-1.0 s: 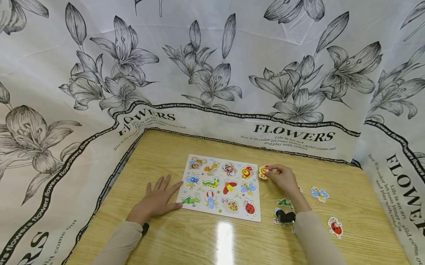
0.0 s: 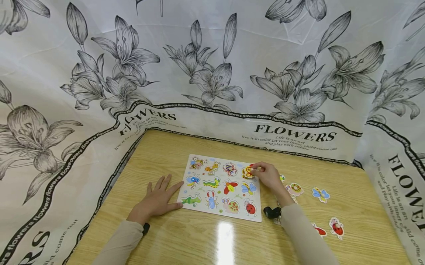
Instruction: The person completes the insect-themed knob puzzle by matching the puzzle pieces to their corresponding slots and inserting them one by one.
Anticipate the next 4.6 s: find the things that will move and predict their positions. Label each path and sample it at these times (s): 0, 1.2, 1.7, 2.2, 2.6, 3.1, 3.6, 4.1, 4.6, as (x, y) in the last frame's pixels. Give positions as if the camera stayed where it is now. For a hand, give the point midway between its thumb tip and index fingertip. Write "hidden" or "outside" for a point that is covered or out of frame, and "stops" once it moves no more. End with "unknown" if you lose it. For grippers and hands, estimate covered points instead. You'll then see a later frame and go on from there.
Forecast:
right hand: (258, 169) (254, 170) (254, 171) (255, 169) (261, 169) (273, 175) (281, 192) (284, 204) (285, 214)

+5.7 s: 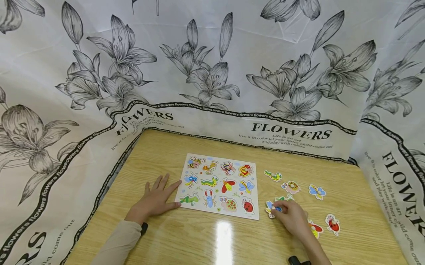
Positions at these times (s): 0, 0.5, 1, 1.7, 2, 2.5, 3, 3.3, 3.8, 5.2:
blue fly puzzle piece: (273, 209) (261, 200) (241, 189) (216, 180) (204, 179) (193, 177) (190, 179) stops
right hand: (277, 206) (266, 197) (247, 189) (221, 179) (210, 177) (200, 176) (196, 178) (195, 179) (195, 180) (205, 170)

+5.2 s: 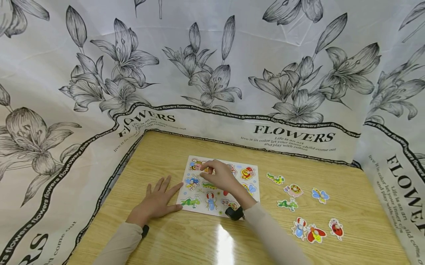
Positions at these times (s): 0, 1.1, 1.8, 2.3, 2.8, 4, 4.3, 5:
green caterpillar puzzle piece: (275, 178) (275, 178) (275, 178) (274, 178) (274, 178) (273, 178) (273, 178) (263, 177)
right hand: (207, 172) (257, 167) (280, 169) (282, 174) (281, 177) (279, 177) (280, 177) (270, 175)

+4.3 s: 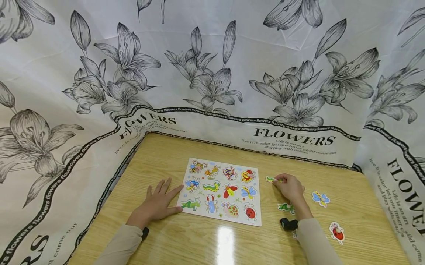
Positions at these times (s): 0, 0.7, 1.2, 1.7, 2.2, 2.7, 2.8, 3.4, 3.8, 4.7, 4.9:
green caterpillar puzzle piece: (274, 180) (264, 180) (246, 180) (229, 181) (215, 183) (210, 186) stops
right hand: (280, 179) (270, 177) (253, 179) (236, 180) (223, 182) (217, 184) (217, 185) (216, 186) (216, 186) (231, 178) (237, 179)

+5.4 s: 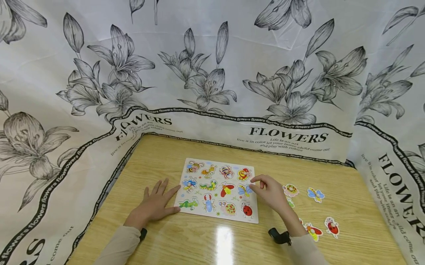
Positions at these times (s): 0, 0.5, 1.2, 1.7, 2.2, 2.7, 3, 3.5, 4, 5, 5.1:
red-winged firefly puzzle piece: (313, 233) (313, 233) (313, 233) (311, 232) (312, 232) (312, 232) (311, 231) (303, 224) (286, 211) (248, 191) (244, 189)
right hand: (256, 183) (281, 196) (314, 218) (315, 227) (315, 229) (316, 229) (316, 228) (307, 220) (289, 208) (254, 189) (250, 187)

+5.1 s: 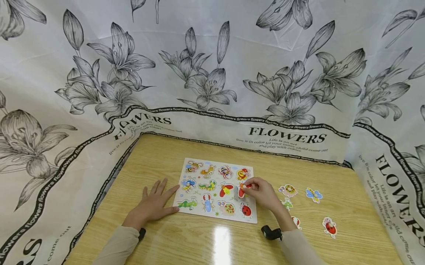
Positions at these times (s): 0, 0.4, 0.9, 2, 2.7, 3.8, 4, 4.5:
red-winged firefly puzzle piece: (244, 189) (232, 186) (226, 187) stops
right hand: (250, 187) (237, 184) (232, 185) (231, 187) (234, 184) (264, 181) (273, 179) (305, 180)

